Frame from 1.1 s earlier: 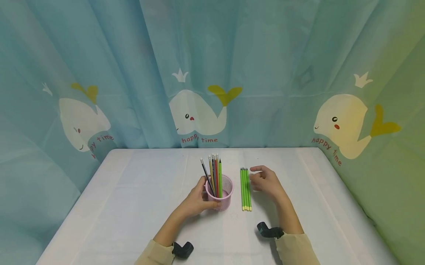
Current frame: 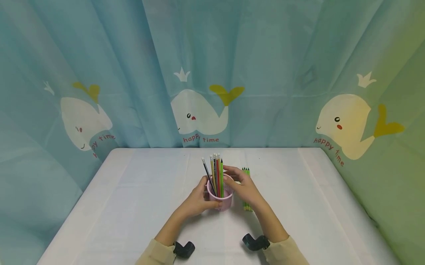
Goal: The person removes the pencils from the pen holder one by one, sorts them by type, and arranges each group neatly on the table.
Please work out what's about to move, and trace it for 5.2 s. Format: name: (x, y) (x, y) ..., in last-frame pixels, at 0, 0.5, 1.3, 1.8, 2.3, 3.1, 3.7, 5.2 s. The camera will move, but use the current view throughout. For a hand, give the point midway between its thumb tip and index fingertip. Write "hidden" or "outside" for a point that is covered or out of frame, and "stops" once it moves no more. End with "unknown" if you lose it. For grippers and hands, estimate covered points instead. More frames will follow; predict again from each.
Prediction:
green pencil: (222, 182) (221, 181) (227, 180) (233, 175) (240, 170) (256, 163) (258, 169) (259, 186)
right hand: (223, 173) (222, 176) (225, 175) (232, 170) (242, 165) (256, 160) (258, 161) (257, 175)

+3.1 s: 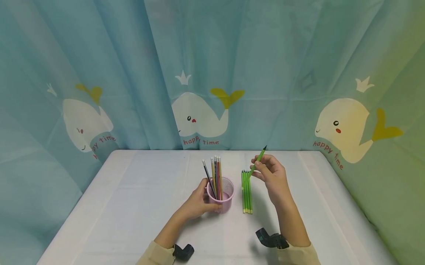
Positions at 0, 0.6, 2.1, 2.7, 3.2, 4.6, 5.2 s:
green pencil: (256, 165) (258, 171) (258, 188) (252, 191) stops
dark blue striped pencil: (210, 181) (210, 181) (210, 181) (210, 181) (210, 181) (208, 174) (198, 172)
left hand: (218, 194) (218, 194) (218, 194) (219, 194) (219, 193) (207, 173) (197, 168)
right hand: (256, 162) (258, 164) (257, 178) (257, 181) (240, 181) (221, 189) (221, 189)

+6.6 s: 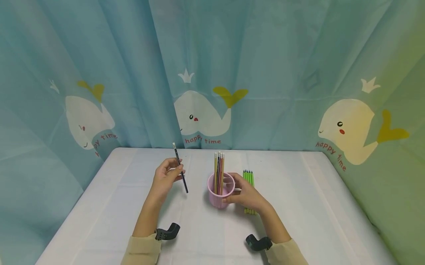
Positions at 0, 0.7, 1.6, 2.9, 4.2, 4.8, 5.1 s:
dark blue striped pencil: (181, 168) (177, 180) (172, 191) stops
yellow striped pencil: (215, 175) (215, 175) (215, 175) (216, 175) (208, 170) (203, 166) (200, 165)
left hand: (181, 165) (178, 172) (173, 182) (220, 182) (210, 174) (202, 169) (199, 168)

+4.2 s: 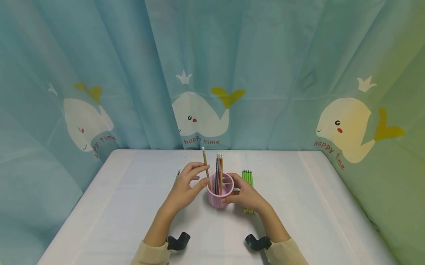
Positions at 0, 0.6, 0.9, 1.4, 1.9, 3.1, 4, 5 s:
yellow striped pencil: (207, 170) (202, 166) (199, 165) (191, 168) (181, 169) (164, 183) (167, 194) (167, 194)
left hand: (209, 174) (201, 169) (198, 168) (193, 168) (181, 164) (166, 175) (168, 181) (199, 170)

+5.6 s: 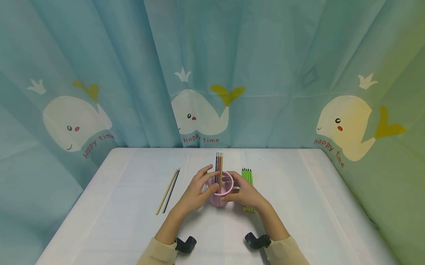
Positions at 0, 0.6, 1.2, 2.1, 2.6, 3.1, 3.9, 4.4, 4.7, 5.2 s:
dark blue striped pencil: (216, 174) (215, 174) (211, 173) (204, 166) (197, 162) (189, 167) (178, 164) (170, 165) (166, 166) (162, 171)
left hand: (218, 179) (216, 178) (214, 175) (204, 169) (196, 164) (190, 166) (176, 158) (170, 159) (166, 159) (163, 163)

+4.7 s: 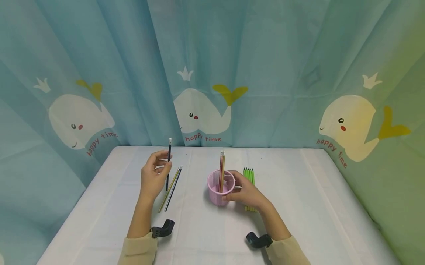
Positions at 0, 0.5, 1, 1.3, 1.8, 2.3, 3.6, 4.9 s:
dark blue striped pencil: (168, 165) (164, 169) (163, 179) (164, 184) (166, 190) stops
red striped pencil: (220, 173) (220, 173) (220, 173) (220, 173) (220, 173) (220, 173) (220, 173) (211, 174)
left hand: (169, 158) (165, 161) (166, 169) (167, 174) (168, 178) (171, 174) (217, 176) (213, 176)

